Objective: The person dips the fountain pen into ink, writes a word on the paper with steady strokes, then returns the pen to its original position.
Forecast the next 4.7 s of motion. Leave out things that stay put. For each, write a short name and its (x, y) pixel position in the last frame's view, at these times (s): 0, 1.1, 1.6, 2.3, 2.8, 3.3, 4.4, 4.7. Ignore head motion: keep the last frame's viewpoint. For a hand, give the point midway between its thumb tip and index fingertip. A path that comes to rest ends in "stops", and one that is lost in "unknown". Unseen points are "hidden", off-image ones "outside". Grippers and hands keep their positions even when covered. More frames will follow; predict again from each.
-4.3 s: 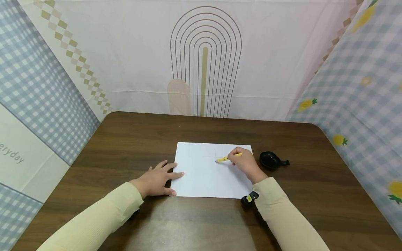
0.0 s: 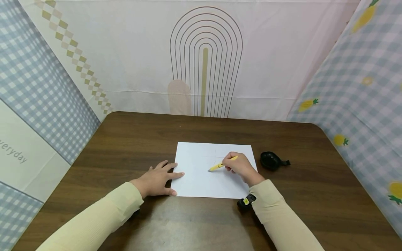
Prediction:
yellow fountain pen: (223, 165) (228, 158) (230, 156) (230, 155) (230, 155) (232, 157) (237, 161) (239, 162)
right hand: (225, 163) (230, 157) (232, 154) (231, 154) (231, 155) (233, 156) (239, 161) (240, 161)

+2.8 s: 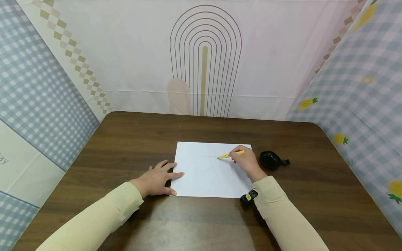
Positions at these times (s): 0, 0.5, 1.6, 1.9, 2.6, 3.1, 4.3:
yellow fountain pen: (231, 155) (233, 157) (238, 161) (239, 161) (243, 164) (245, 165) (250, 166)
right hand: (232, 154) (234, 156) (239, 160) (241, 161) (244, 163) (247, 164) (252, 165)

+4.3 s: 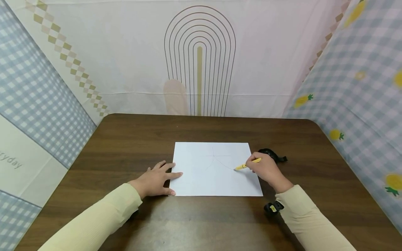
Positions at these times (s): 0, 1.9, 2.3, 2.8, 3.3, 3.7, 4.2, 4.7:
yellow fountain pen: (247, 165) (251, 162) (251, 161) (253, 161) (258, 159) (265, 157) (273, 156) (280, 156)
right hand: (249, 164) (251, 161) (252, 161) (255, 161) (261, 159) (268, 156) (275, 156) (281, 157)

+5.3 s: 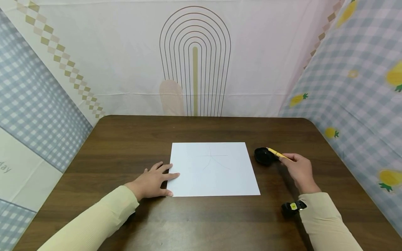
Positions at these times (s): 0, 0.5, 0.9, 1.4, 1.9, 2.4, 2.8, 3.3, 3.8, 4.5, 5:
yellow fountain pen: (281, 155) (283, 156) (285, 157) (286, 159) (286, 160) (286, 161) (286, 163) (285, 163) stops
right hand: (282, 156) (284, 156) (285, 157) (287, 159) (286, 161) (287, 163) (286, 164) (286, 166) stops

